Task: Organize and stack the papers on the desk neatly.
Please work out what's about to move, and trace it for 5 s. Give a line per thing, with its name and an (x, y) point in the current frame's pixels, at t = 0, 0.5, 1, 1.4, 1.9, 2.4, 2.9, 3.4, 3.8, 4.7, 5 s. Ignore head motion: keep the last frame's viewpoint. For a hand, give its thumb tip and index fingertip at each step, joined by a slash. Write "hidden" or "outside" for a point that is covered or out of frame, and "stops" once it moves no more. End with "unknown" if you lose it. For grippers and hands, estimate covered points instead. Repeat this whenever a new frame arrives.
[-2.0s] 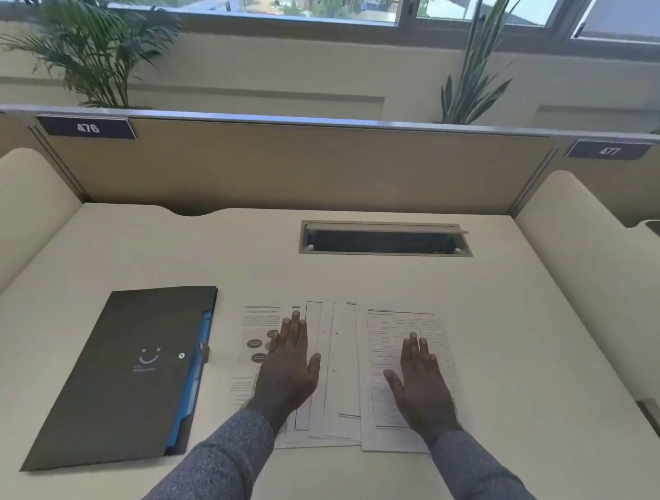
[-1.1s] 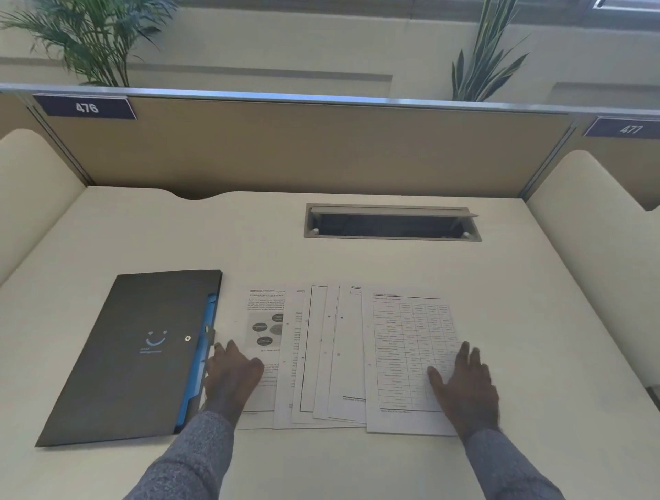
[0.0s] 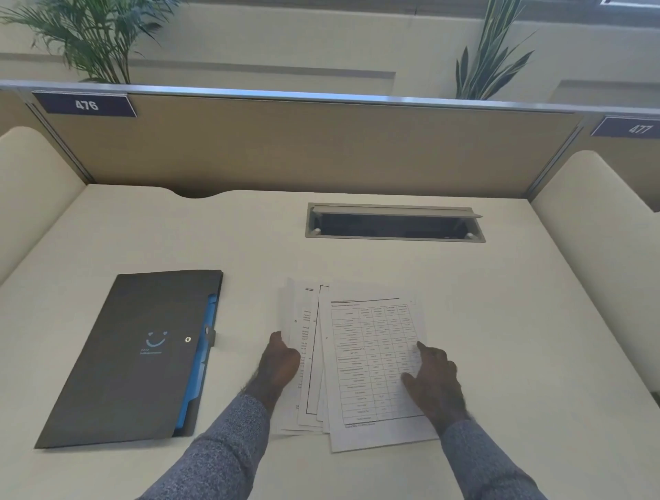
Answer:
stack of printed white papers: (357, 361) (349, 359) (356, 343) (362, 303) (354, 306) (354, 307) (354, 310) (356, 311) (349, 327) (347, 351) (339, 350)
left hand: (290, 355)/(289, 336) (310, 362)/(312, 349) (318, 357)/(319, 339) (318, 325)/(318, 304) (311, 309)/(315, 291) (327, 303)/(326, 285) (327, 309)/(325, 288) (311, 322)/(322, 306) (306, 331)/(308, 318) (302, 348)/(293, 320) (279, 337)/(268, 306)
right hand: (406, 371)/(420, 343) (384, 374)/(396, 343) (385, 355)/(396, 336) (392, 332)/(391, 317) (389, 323)/(387, 301) (378, 317)/(381, 297) (378, 318)/(382, 299) (381, 332)/(380, 321) (379, 340)/(378, 332) (379, 358)/(390, 330) (344, 354)/(362, 320)

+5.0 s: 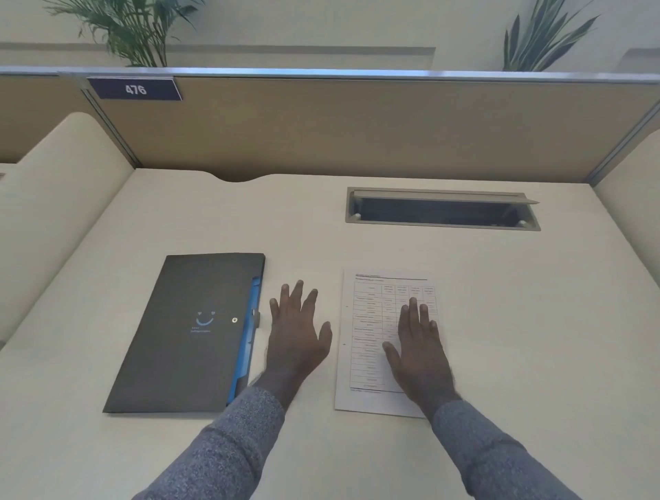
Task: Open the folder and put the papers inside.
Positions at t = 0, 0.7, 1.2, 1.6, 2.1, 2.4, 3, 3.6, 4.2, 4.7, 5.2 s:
stack of printed white papers: (390, 340) (390, 340) (390, 340) (390, 340) (390, 340) (390, 340) (390, 340) (390, 340) (401, 338) (503, 223) (393, 278)
black folder with blue dividers: (196, 327) (196, 327) (191, 324) (201, 316) (246, 297) (254, 294) (274, 292) (307, 297) (310, 300) (316, 302) (310, 301)
left hand: (325, 322)/(313, 291) (235, 340)/(223, 317) (229, 348)/(230, 314) (214, 319)/(230, 294) (197, 282)/(219, 255) (239, 267)/(227, 253) (241, 285)/(260, 239) (282, 286)/(298, 255) (292, 287)/(306, 256) (309, 289)/(318, 257) (313, 289)/(319, 258)
right hand: (389, 342)/(408, 309) (265, 331)/(276, 302) (262, 313)/(259, 331) (272, 296)/(259, 299) (322, 257)/(310, 271) (332, 252)/(319, 267) (324, 254)/(325, 236) (404, 384)/(447, 360) (435, 371)/(433, 362) (527, 290)/(531, 278) (442, 317)/(433, 300)

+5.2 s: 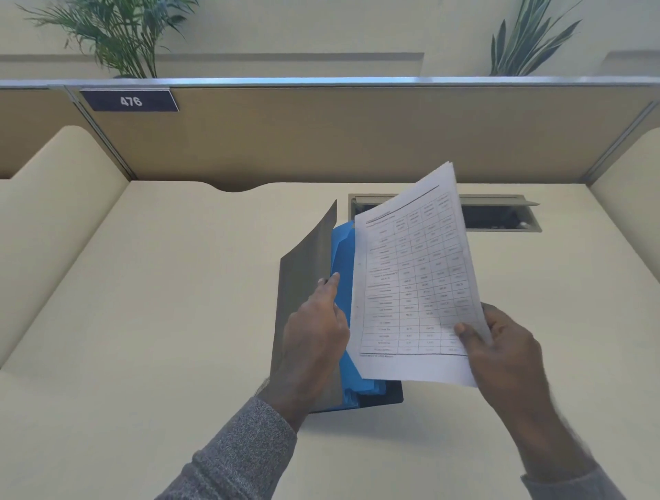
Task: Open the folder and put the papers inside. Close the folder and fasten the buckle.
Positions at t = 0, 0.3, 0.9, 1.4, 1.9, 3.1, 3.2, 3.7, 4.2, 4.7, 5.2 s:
stack of printed white papers: (412, 289) (393, 298) (390, 299) (368, 306) (365, 300) hidden hidden hidden hidden hidden hidden
black folder with blue dividers: (328, 315) (326, 316) (319, 316) (328, 319) (330, 321) (338, 327) stops
left hand: (329, 302)/(332, 270) (334, 300)/(334, 270) (329, 297)/(329, 266) (341, 308)/(343, 273) (354, 314)/(355, 279) (383, 332)/(375, 316) (382, 327)/(375, 316) (372, 343)/(370, 328) (366, 354)/(360, 323) stops
right hand: (463, 327)/(452, 309) (440, 325)/(428, 308) (434, 331)/(424, 314) (378, 333)/(382, 300) (359, 319)/(355, 302) (395, 330)/(389, 310) (393, 325)/(385, 312) (395, 320)/(388, 311) (391, 347)/(379, 331) (387, 356)/(383, 342) (390, 356)/(386, 343)

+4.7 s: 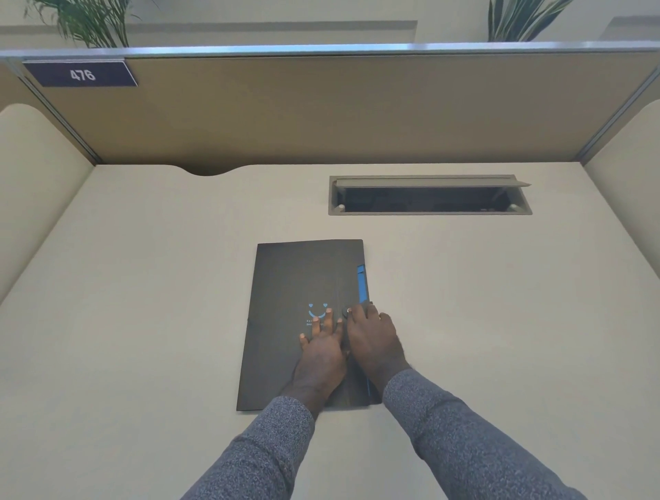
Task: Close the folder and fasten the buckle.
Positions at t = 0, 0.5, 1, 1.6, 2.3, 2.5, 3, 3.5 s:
black folder with blue dividers: (309, 320) (310, 320) (309, 319) (310, 320) (307, 320) (298, 313) (259, 278) (238, 257)
left hand: (342, 345)/(339, 316) (341, 347)/(338, 317) (343, 346)/(337, 316) (342, 345)/(338, 318) (253, 366)/(243, 347) (244, 357)/(238, 342) (206, 319)/(202, 310) (192, 296)/(191, 291)
right hand: (365, 349)/(362, 334) (368, 348)/(365, 335) (366, 336)/(359, 327) (362, 330)/(350, 314) (355, 362)/(360, 345) (347, 356)/(357, 330) (300, 317)/(309, 293) (267, 305)/(280, 276)

